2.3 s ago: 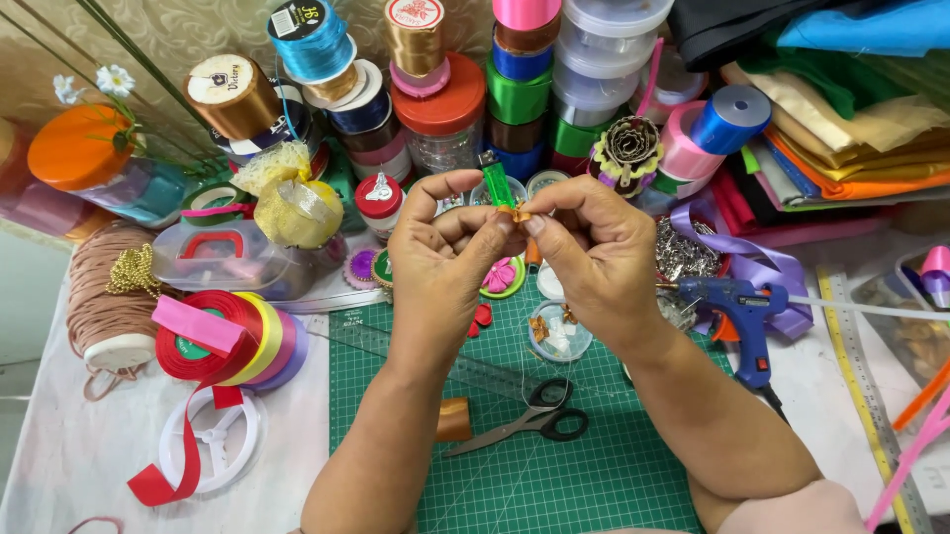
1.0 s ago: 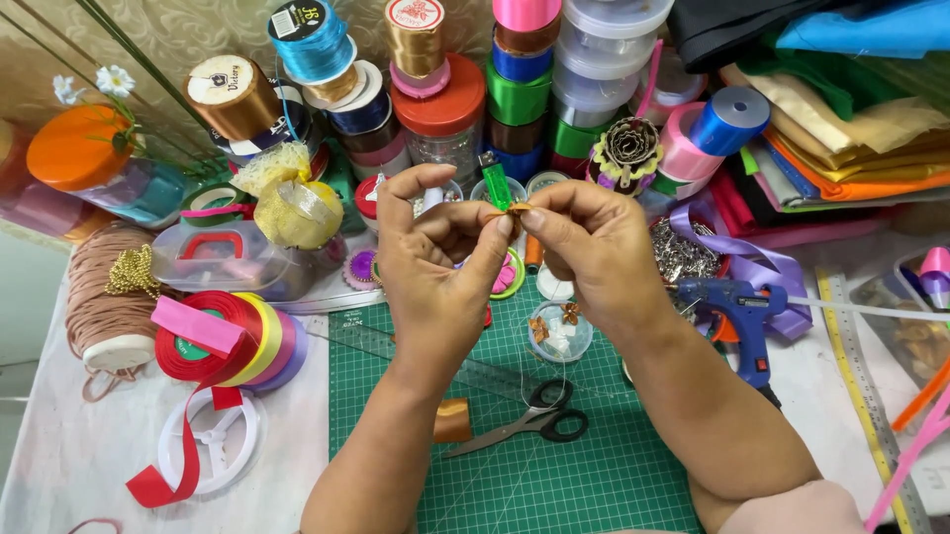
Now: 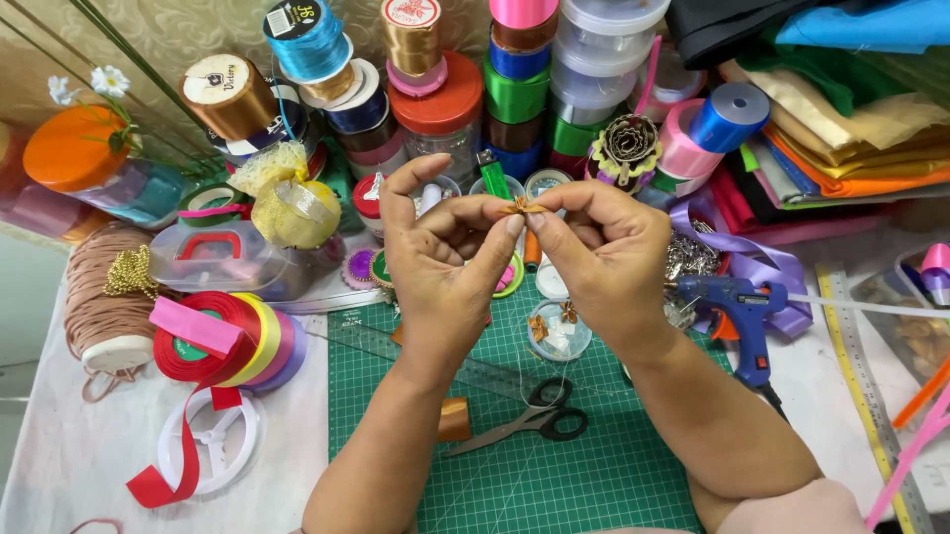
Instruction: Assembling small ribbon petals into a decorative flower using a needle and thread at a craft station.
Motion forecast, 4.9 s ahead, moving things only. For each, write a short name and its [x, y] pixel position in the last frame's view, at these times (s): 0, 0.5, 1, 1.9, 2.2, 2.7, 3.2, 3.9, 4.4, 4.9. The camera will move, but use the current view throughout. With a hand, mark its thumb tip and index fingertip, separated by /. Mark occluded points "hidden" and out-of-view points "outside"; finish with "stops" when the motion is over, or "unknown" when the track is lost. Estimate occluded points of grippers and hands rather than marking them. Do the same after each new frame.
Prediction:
orange satin ribbon flower: [521, 209] [522, 225] [526, 235] [522, 233] [526, 212] [522, 214] [527, 224] stops
needle with white thread: [524, 304] [520, 312] [514, 328] [506, 327] [519, 313] [522, 312] [524, 320] stops
left hand: [519, 222]/[442, 160] [517, 234]/[460, 159] [509, 245]/[459, 154] [512, 241]/[468, 156] [512, 221]/[449, 150] [519, 226]/[455, 153] [513, 232]/[461, 152] [515, 238]/[477, 156] [507, 238]/[483, 155] [513, 236]/[487, 159]
right hand: [517, 213]/[519, 207] [535, 221]/[531, 220] [523, 243]/[520, 229] [530, 235]/[539, 239] [537, 210]/[546, 218] [536, 211]/[542, 216] [535, 222]/[533, 232] [529, 234]/[537, 238] [528, 236]/[531, 241] [530, 237]/[536, 248]

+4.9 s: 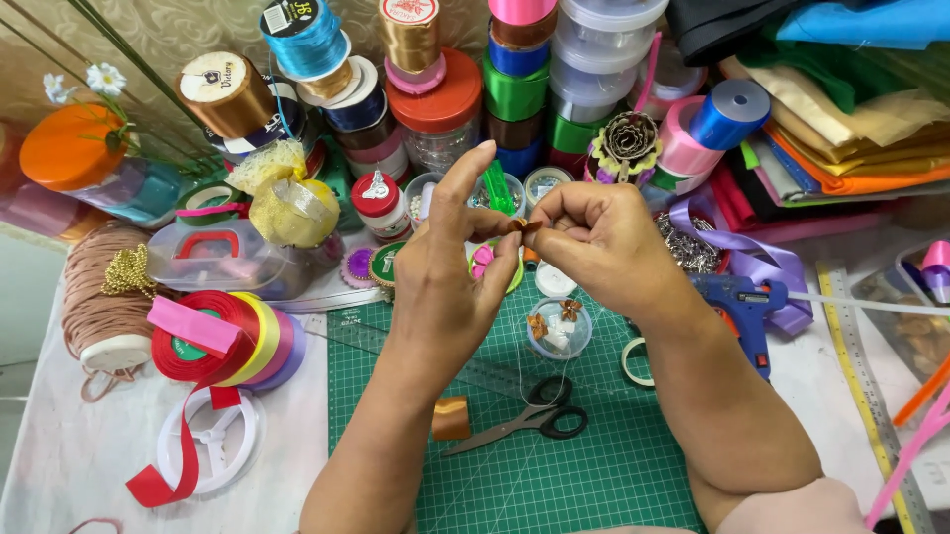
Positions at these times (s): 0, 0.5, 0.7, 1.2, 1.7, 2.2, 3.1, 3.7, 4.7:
orange satin ribbon flower: [522, 227] [524, 238] [530, 234] [538, 235] [541, 231] [513, 195] [495, 185] [514, 193] [517, 203]
needle with white thread: [520, 319] [516, 321] [517, 320] [522, 319] [522, 319] [515, 304] [518, 289] [516, 289] [520, 296]
left hand: [512, 234]/[486, 156] [514, 241]/[479, 157] [490, 220]/[496, 168] [533, 242]/[541, 228] [527, 235]/[537, 223] [505, 206]/[504, 203] [490, 196]/[496, 202] [504, 212]/[513, 222] [512, 221]/[515, 221]
right hand: [529, 234]/[536, 246] [526, 248]/[529, 252] [533, 238]/[530, 236] [541, 245]/[536, 243] [541, 239]/[535, 239] [501, 254]/[503, 256] [543, 213]/[524, 219] [530, 217]/[527, 204] [534, 220]/[529, 213]

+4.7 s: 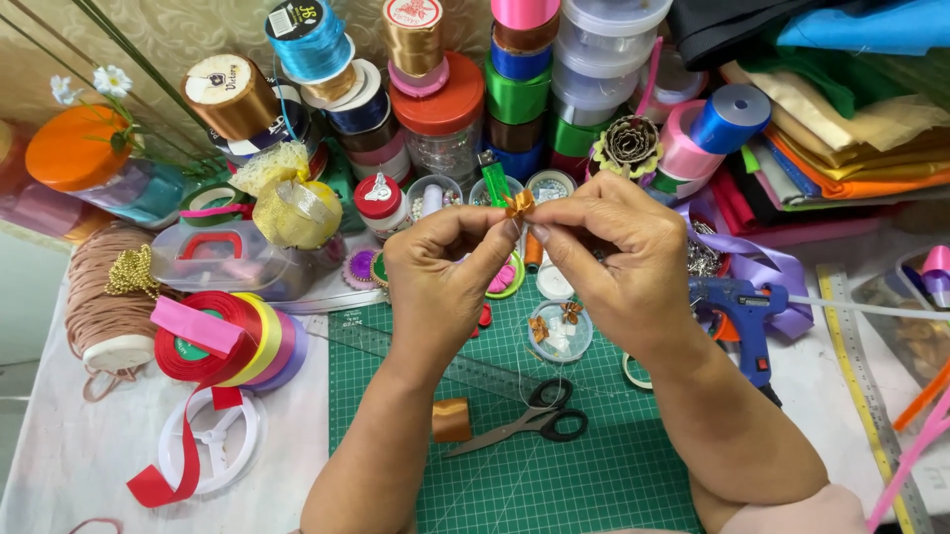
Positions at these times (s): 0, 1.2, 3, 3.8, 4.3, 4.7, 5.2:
orange satin ribbon flower: [518, 205] [527, 210] [285, 155] [141, 190] [417, 172] [494, 191] [502, 192]
needle with white thread: [521, 297] [523, 308] [624, 280] [561, 259] [568, 245] [493, 249] [498, 246]
left hand: [513, 222]/[516, 222] [529, 225]/[521, 237] [287, 169]/[291, 174] [142, 213]/[161, 219] [420, 198]/[425, 207] [487, 210]/[498, 210] [496, 211]/[504, 213]

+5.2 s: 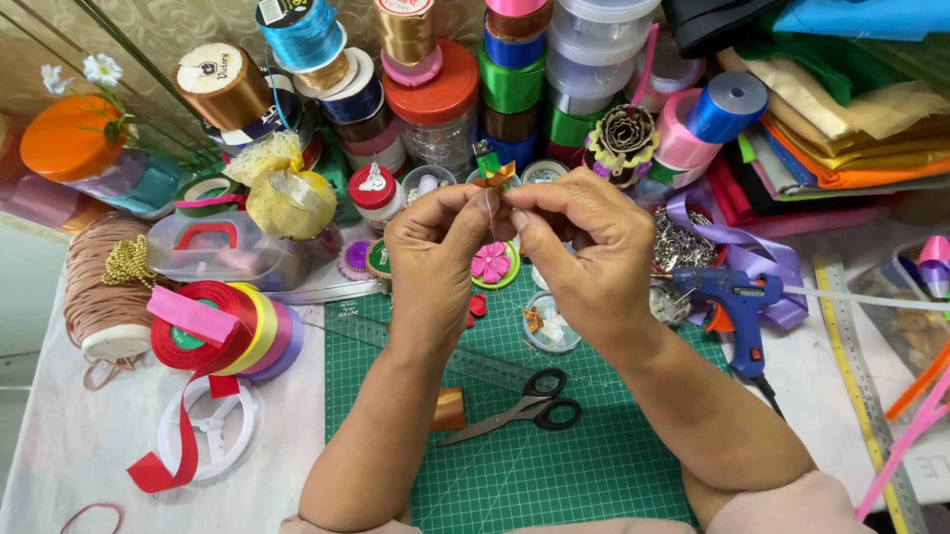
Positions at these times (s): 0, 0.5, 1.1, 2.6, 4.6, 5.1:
orange satin ribbon flower: [497, 177] [501, 184] [506, 208] [522, 209] [313, 136] [136, 152]
needle with white thread: [493, 231] [500, 230] [508, 255] [520, 263] [616, 150] [557, 171]
left hand: [491, 197]/[500, 199] [496, 205]/[498, 199] [504, 214]/[501, 213] [517, 219]/[513, 207] [320, 155]/[343, 161] [165, 170]/[178, 164]
right hand: [517, 210]/[507, 198] [515, 210]/[512, 200] [512, 220]/[512, 214] [522, 221]/[541, 203] unknown

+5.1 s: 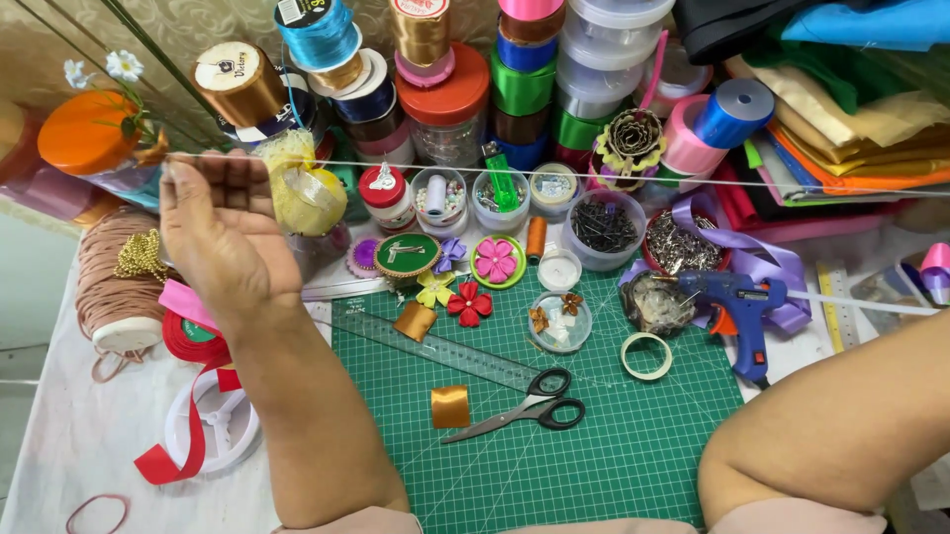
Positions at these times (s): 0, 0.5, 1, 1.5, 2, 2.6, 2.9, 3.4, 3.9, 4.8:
orange satin ribbon flower: [151, 148] [268, 153] [514, 281] [533, 218] [528, 221] [527, 247] [525, 251] [524, 239] [523, 227] [532, 242]
needle with white thread: [564, 175] [646, 261] [526, 272] [532, 227] [530, 230] [527, 254] [525, 257] [525, 249] [524, 237] [527, 248]
left hand: [179, 167]/[192, 161] [275, 168]/[277, 159] [498, 276]/[506, 282] [528, 248]/[528, 207] [523, 225]/[523, 206] [520, 248]/[529, 232] [510, 261]/[510, 220] [510, 242]/[509, 202] [513, 232]/[513, 189] [526, 241]/[538, 237]

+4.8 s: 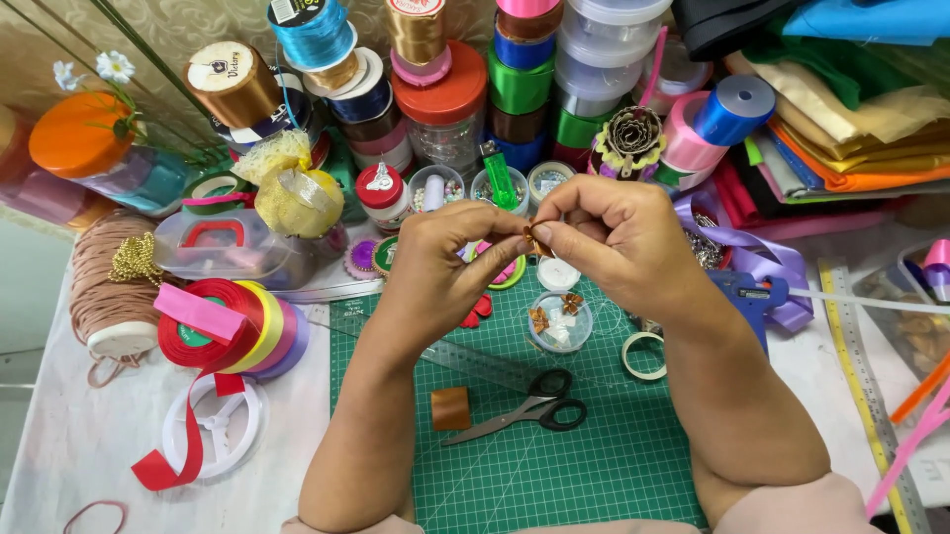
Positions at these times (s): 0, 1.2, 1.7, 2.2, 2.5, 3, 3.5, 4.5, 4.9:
orange satin ribbon flower: [534, 237] [520, 219] [494, 207] [472, 209] [477, 207] [493, 210] [474, 168] [505, 180] [486, 173]
needle with white thread: [530, 243] [510, 231] [482, 222] [460, 221] [465, 216] [479, 218] [481, 190] [516, 202] [502, 197]
left hand: [529, 237]/[541, 232] [503, 208]/[508, 212] [474, 202]/[475, 210] [451, 204]/[456, 210] [458, 202]/[463, 207] [476, 207]/[489, 208] [475, 180]/[481, 189] [512, 200]/[499, 197] [498, 191]/[491, 193]
right hand: [537, 233]/[534, 234] [570, 230]/[558, 216] [556, 171]/[553, 177] [524, 199]/[511, 201] [571, 182]/[554, 183] [567, 171]/[558, 184] [532, 179]/[536, 182] [527, 203]/[522, 200] [515, 211]/[502, 198]

